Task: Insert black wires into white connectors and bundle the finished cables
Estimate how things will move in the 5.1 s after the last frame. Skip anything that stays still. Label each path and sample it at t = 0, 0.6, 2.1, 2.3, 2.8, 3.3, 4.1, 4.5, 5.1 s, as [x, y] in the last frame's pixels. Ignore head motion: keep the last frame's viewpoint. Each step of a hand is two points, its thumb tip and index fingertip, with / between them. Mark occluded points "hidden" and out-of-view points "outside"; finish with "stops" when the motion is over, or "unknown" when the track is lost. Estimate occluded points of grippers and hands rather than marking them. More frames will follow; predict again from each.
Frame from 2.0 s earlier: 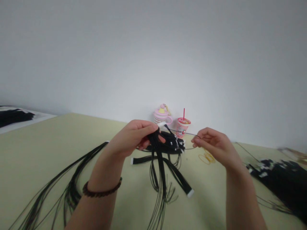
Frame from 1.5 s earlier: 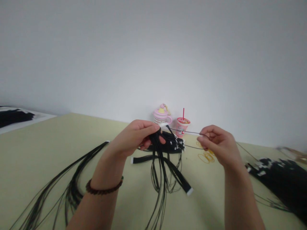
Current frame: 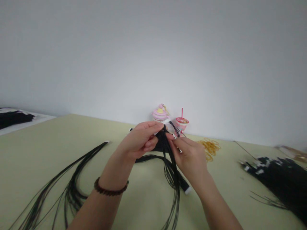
black wire harness with white connectors: [166, 144] [165, 145] [162, 147] [164, 147] [167, 148] [166, 148] [167, 151] [169, 151] [161, 141]
left hand: [166, 125]/[162, 133] [167, 128]/[164, 136] [162, 130]/[161, 137] [165, 131]/[166, 139] [169, 131]/[171, 140] [170, 132]/[170, 141] [173, 135]/[172, 144] [175, 137]/[173, 145] [161, 124]/[159, 131]

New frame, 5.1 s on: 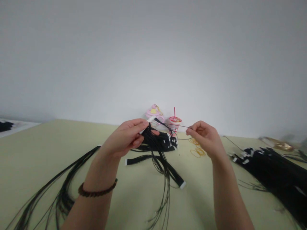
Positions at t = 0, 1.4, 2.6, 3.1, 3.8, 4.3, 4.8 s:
black wire harness with white connectors: [153, 140] [157, 143] [156, 146] [152, 145] [155, 144] stops
left hand: [152, 124]/[151, 131] [159, 125]/[155, 131] [158, 132]/[158, 138] [155, 126]/[154, 133] [158, 128]/[156, 136] [159, 129]/[159, 138] [160, 129]/[159, 138]
right hand: [186, 130]/[194, 133] [166, 143]/[163, 146] [164, 151]/[160, 153] unknown

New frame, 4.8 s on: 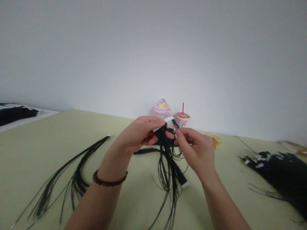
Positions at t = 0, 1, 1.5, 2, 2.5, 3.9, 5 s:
black wire harness with white connectors: [164, 139] [163, 142] [161, 137] [158, 136] [155, 130] [167, 140] [160, 135]
left hand: [168, 123]/[167, 132] [171, 128]/[170, 139] [161, 120]/[159, 126] [160, 119]/[158, 127] [153, 112]/[153, 117] [170, 125]/[170, 130] [162, 120]/[161, 127]
right hand: [178, 133]/[173, 136] [178, 134]/[175, 141] [177, 134]/[176, 133] [197, 141]/[202, 133] [177, 134]/[177, 129] [171, 139]/[168, 140] [254, 147]/[242, 155]

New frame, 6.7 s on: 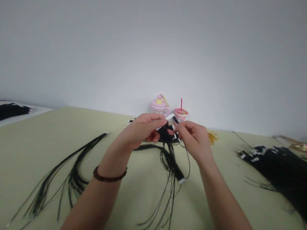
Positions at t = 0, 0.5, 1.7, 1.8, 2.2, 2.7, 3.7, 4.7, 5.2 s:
black wire harness with white connectors: [166, 136] [166, 137] [164, 137] [164, 137] [164, 135] [162, 135] [159, 128] [162, 133] [161, 134]
left hand: [169, 122]/[169, 128] [169, 122]/[170, 128] [169, 124]/[168, 130] [169, 125]/[169, 131] [167, 122]/[165, 128] [166, 118]/[162, 125] [159, 111]/[158, 115] [165, 117]/[164, 123] [164, 119]/[163, 125]
right hand: [177, 127]/[176, 135] [180, 126]/[179, 133] [178, 125]/[176, 133] [177, 126]/[175, 134] [170, 126]/[171, 130] [214, 117]/[216, 125] [181, 127]/[180, 128] [171, 135]/[170, 145] [169, 139]/[170, 138]

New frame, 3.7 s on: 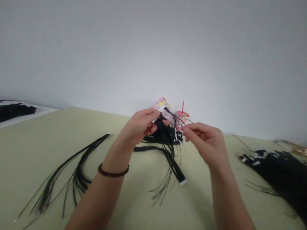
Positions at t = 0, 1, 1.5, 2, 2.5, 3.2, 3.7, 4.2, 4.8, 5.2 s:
black wire harness with white connectors: [162, 130] [165, 134] [165, 135] [165, 136] [162, 135] [165, 135] [165, 136] [166, 137] stops
left hand: [163, 114]/[162, 118] [169, 120]/[168, 125] [168, 121]/[167, 126] [169, 121]/[165, 127] [164, 118]/[163, 124] [168, 119]/[163, 126] [166, 119]/[165, 126] [170, 123]/[170, 129] [172, 125]/[170, 133] [169, 122]/[167, 129]
right hand: [184, 129]/[183, 130] [174, 137]/[174, 146] [172, 140]/[174, 139] [180, 150]/[180, 150] outside [178, 130]/[176, 133] [178, 131]/[176, 133] [179, 129]/[176, 134] [178, 132]/[176, 137] [178, 131]/[177, 137]

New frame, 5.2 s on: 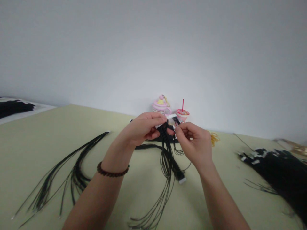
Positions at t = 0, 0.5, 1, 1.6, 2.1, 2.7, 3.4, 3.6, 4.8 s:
black wire harness with white connectors: [164, 136] [159, 132] [165, 135] [157, 128] [161, 131] [165, 130] [163, 129] [162, 130] [160, 134]
left hand: [168, 119]/[166, 126] [164, 115]/[163, 123] [170, 119]/[170, 125] [158, 110]/[158, 114] [162, 112]/[158, 117] [163, 111]/[166, 117] [163, 109]/[162, 114] [165, 110]/[161, 117] [164, 115]/[167, 124]
right hand: [177, 128]/[176, 135] [184, 127]/[182, 131] [203, 120]/[205, 123] [178, 125]/[178, 118] [168, 131]/[164, 125] [176, 129]/[171, 125] [172, 131]/[167, 135] [175, 131]/[174, 134] [187, 128]/[187, 134]

